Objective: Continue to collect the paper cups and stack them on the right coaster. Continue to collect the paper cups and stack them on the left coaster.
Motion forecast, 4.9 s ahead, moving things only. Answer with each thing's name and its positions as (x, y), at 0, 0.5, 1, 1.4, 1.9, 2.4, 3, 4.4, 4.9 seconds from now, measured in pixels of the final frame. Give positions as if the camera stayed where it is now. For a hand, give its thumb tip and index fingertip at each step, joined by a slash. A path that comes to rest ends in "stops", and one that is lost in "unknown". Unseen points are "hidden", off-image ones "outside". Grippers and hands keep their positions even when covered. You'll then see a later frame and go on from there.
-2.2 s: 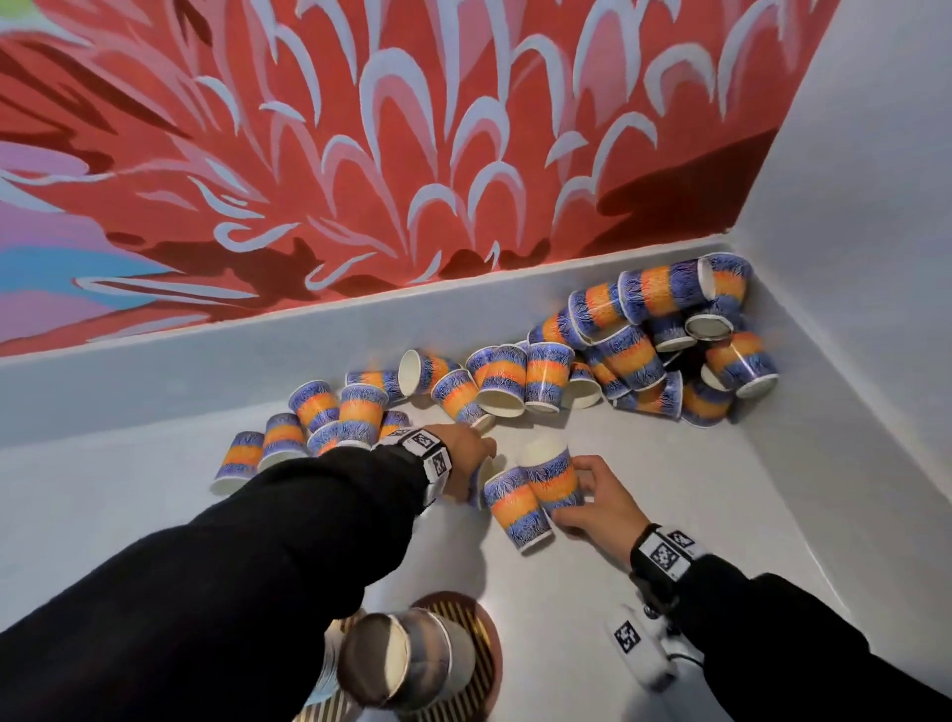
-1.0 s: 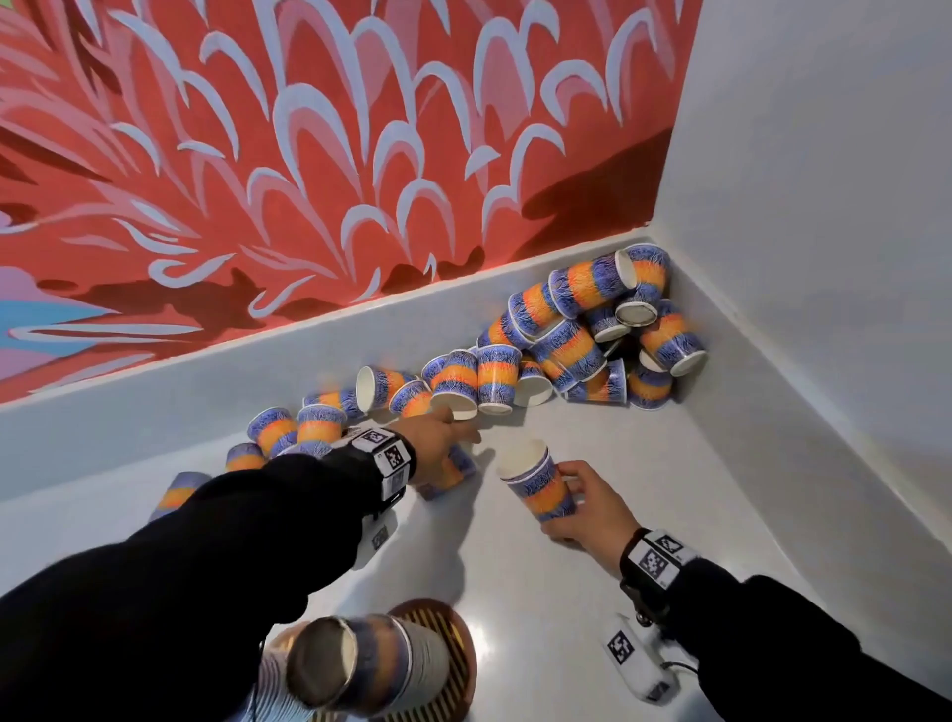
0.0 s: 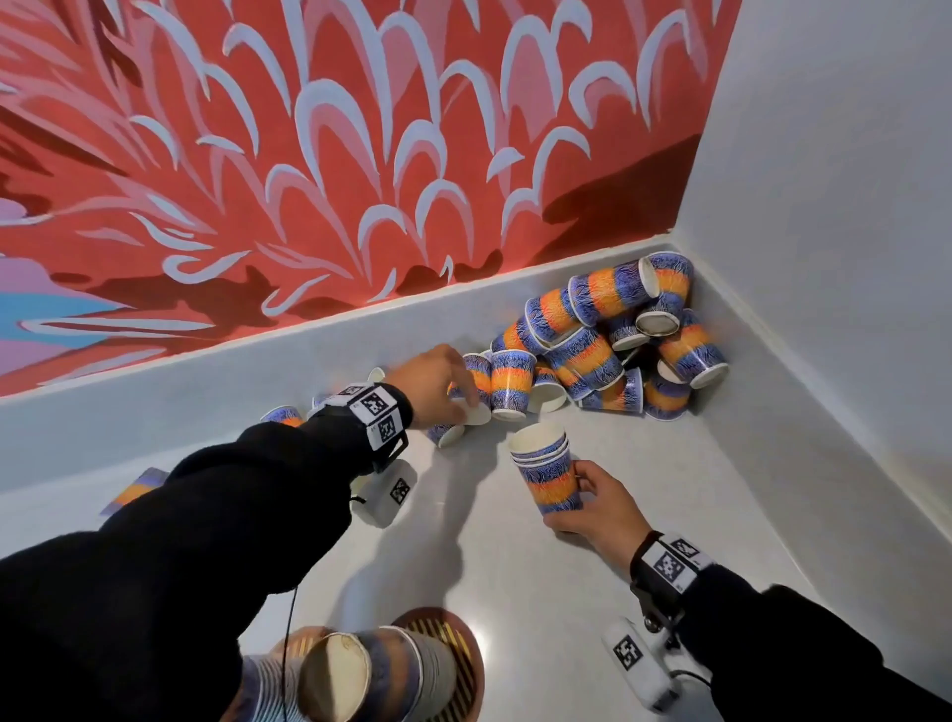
blue and orange paper cup: (547, 472) (557, 475) (520, 453) (396, 532) (159, 646) (161, 699) (165, 715) stops
blue and orange paper cup: (473, 387) (454, 351) (451, 405) hidden hidden hidden hidden hidden hidden
blue and orange paper cup: (512, 383) (512, 383) (512, 383) (512, 383) hidden hidden hidden (450, 551) (409, 470)
blue and orange paper cup: hidden hidden hidden hidden hidden (244, 483) (244, 483) (326, 442) (321, 420)
left hand: (462, 419)/(472, 409) (449, 350)/(438, 341) (460, 388)/(437, 399) (254, 620)/(295, 454) outside/(107, 648) outside/(129, 628) outside/(85, 625) (345, 434)/(324, 403) (305, 407)/(296, 417)
right hand: (545, 521)/(553, 471) (556, 528)/(561, 478) (520, 538)/(515, 459) (404, 647)/(402, 518) outside/(19, 679) outside/(37, 673) outside/(2, 715) (464, 563)/(449, 519) (412, 502)/(423, 471)

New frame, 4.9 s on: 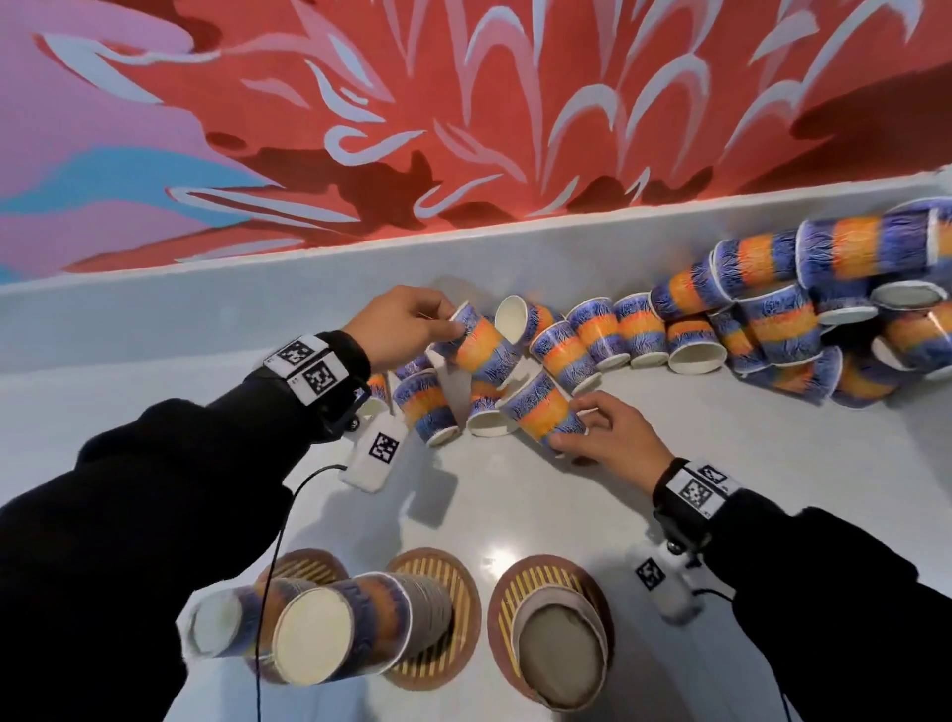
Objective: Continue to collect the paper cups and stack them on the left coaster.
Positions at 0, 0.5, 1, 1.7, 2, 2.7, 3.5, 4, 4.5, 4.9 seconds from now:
blue and orange paper cup: (543, 412) (495, 385) (484, 411) (483, 412) (494, 420) (488, 392) (449, 356) (236, 535) (238, 616) (238, 616)
blue and orange paper cup: (272, 389) (272, 389) (301, 399) hidden hidden hidden hidden hidden hidden hidden
blue and orange paper cup: (344, 397) (344, 397) (344, 397) (344, 397) (359, 378) (403, 341) hidden hidden hidden hidden
left hand: (460, 328)/(448, 338) (322, 326)/(312, 317) (303, 425)/(276, 385) (378, 332)/(373, 324) (365, 408)/(366, 392) (393, 306)/(380, 328) (162, 627)/(129, 414) outside/(86, 592) (87, 703)/(119, 560) (121, 456)/(145, 408)
right hand: (555, 448)/(568, 418) (503, 435)/(516, 395) (484, 457)/(485, 413) (482, 467)/(487, 419) (497, 471)/(501, 426) (493, 452)/(493, 395) (432, 600)/(448, 400) outside outside (34, 438)/(60, 388)

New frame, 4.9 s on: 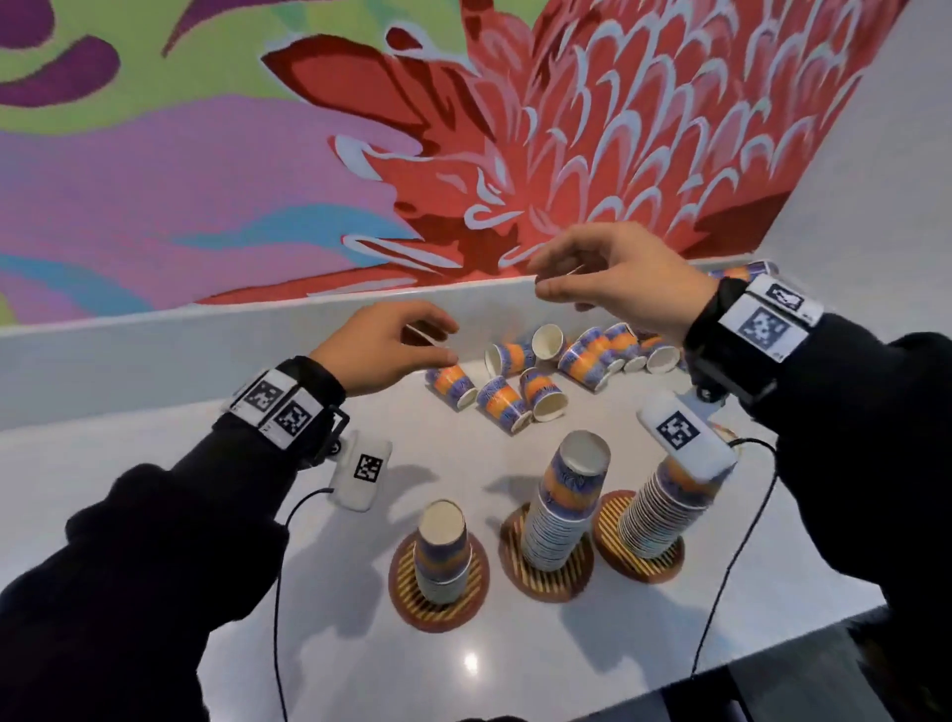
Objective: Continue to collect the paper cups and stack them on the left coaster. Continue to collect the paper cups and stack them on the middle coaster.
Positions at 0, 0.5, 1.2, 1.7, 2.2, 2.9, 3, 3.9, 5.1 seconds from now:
blue and orange paper cup: (451, 386) (455, 386) (459, 373) (490, 356) hidden hidden hidden hidden hidden
blue and orange paper cup: (504, 405) (504, 405) (498, 401) (497, 372) (471, 361) (446, 393) (453, 392) (446, 396) (411, 379)
blue and orange paper cup: (510, 357) (510, 357) (510, 357) (510, 357) (510, 357) (496, 357) (486, 351) hidden hidden
blue and orange paper cup: (543, 395) (543, 395) (543, 395) (543, 395) hidden hidden hidden hidden (426, 348)
left hand: (455, 357)/(455, 334) (467, 360)/(454, 335) (453, 350)/(456, 357) (500, 340)/(500, 316) (484, 365)/(468, 326) (461, 393)/(445, 365) (465, 393)/(453, 366) (458, 398)/(441, 366) (429, 406)/(405, 317)
right hand: (537, 288)/(535, 272) (503, 355)/(512, 351) (498, 400)/(512, 406) (491, 372)/(494, 340) (537, 402)/(515, 382) (494, 358)/(497, 339) (484, 351)/(487, 333) (508, 388)/(489, 369) (421, 381)/(402, 311)

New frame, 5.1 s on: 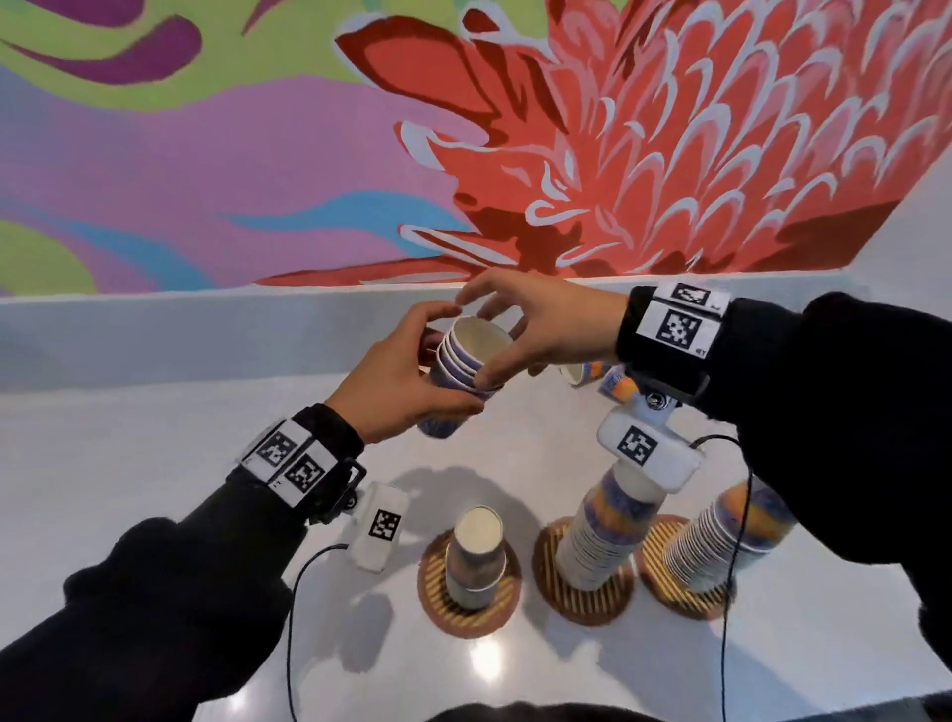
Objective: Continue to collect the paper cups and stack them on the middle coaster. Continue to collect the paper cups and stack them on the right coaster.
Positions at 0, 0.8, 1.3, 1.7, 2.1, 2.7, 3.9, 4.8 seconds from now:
blue and orange paper cup: (461, 375) (455, 467) (482, 536) stops
blue and orange paper cup: hidden (836, 601) (836, 601) (836, 601) (819, 616) (897, 525) (878, 397) (834, 333)
blue and orange paper cup: hidden (932, 625) (932, 625) (932, 625) (896, 622) (872, 555) hidden hidden
blue and orange paper cup: hidden (802, 475) (802, 475) (802, 475) (802, 475) (802, 475) (936, 384) hidden
left hand: (479, 406)/(461, 310) (461, 501)/(449, 425) (557, 549)/(545, 464) outside/(929, 570) (848, 650)/(802, 567) (928, 556)/(917, 495) (916, 438)/(917, 354) (896, 383)/(875, 291)
right hand: (474, 380)/(459, 303) (471, 538)/(487, 451) (626, 545)/(616, 493) (938, 534)/(938, 518) (892, 608)/(833, 573) (912, 588)/(882, 543) (903, 400)/(923, 365) (698, 467)/(680, 422)

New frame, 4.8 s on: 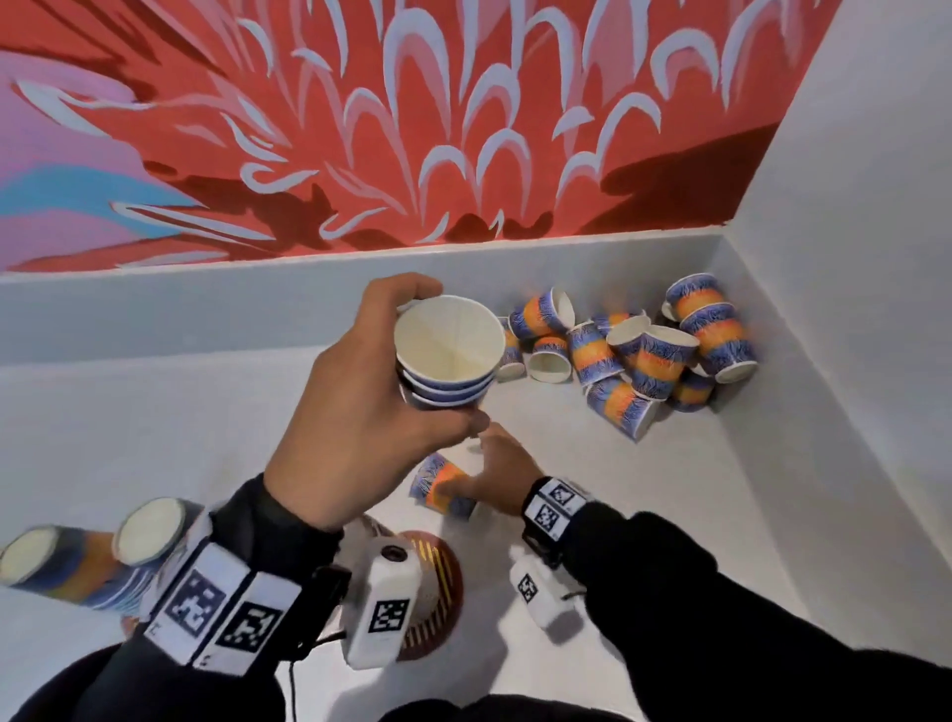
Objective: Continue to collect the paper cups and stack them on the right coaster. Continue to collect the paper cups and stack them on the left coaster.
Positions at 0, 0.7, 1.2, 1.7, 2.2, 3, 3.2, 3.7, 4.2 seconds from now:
blue and orange paper cup: (446, 353) (434, 369) (319, 512) outside outside (48, 560) (54, 561) (54, 561) hidden
blue and orange paper cup: (443, 487) (520, 453) (354, 637) hidden hidden hidden hidden hidden hidden
left hand: (479, 433)/(440, 302) (478, 454)/(398, 297) (307, 609)/(159, 420) outside outside outside/(28, 500) outside outside (458, 244)/(452, 219)
right hand: (434, 487)/(457, 427) (527, 503)/(530, 417) (356, 675)/(358, 543) outside outside outside outside (137, 369)/(142, 329) (537, 295)/(542, 283)

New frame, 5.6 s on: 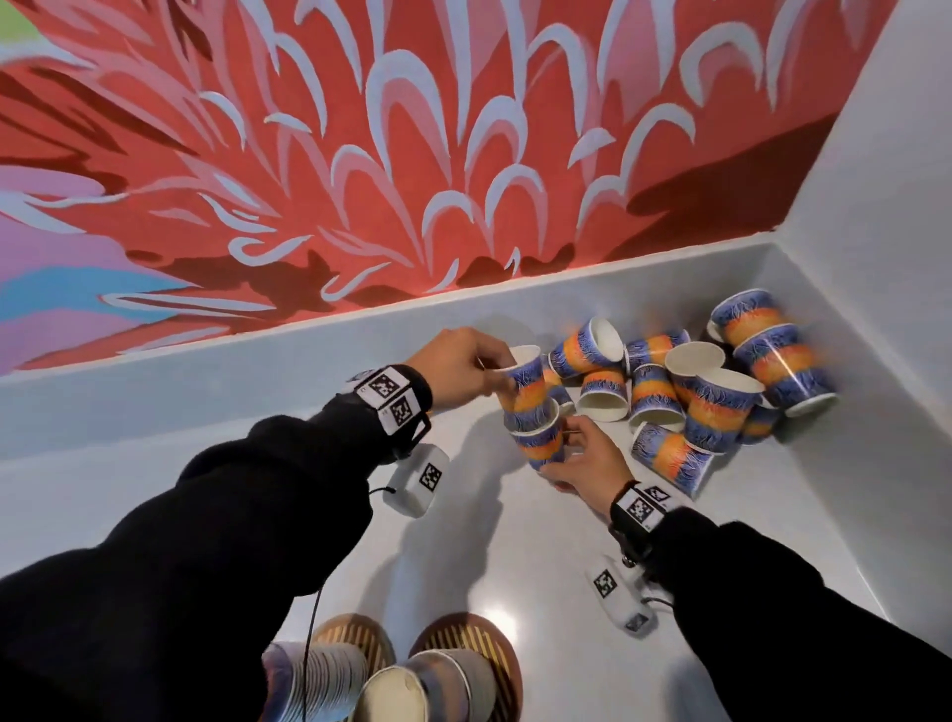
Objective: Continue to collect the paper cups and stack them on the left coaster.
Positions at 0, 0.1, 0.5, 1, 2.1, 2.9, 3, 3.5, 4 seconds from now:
blue and orange paper cup: (540, 438) (541, 442) (545, 451) (543, 445) (574, 467) (598, 452) (579, 433) (411, 543) outside
blue and orange paper cup: hidden hidden (429, 395) (507, 340) hidden hidden hidden hidden hidden
blue and orange paper cup: (526, 398) (526, 398) (526, 398) (526, 398) (526, 398) (533, 309) (529, 312) hidden hidden
left hand: (512, 384)/(514, 380) (526, 390)/(526, 379) (428, 401)/(403, 389) (505, 331)/(498, 318) (515, 354)/(507, 350) (517, 293)/(511, 301) (509, 301)/(504, 315) (337, 629)/(326, 434) outside
right hand: (540, 471)/(552, 436) (541, 477)/(553, 443) (546, 488)/(563, 450) (539, 481)/(556, 455) (569, 503)/(584, 474) (588, 504)/(608, 452) (567, 492)/(589, 433) (463, 582)/(474, 496) outside

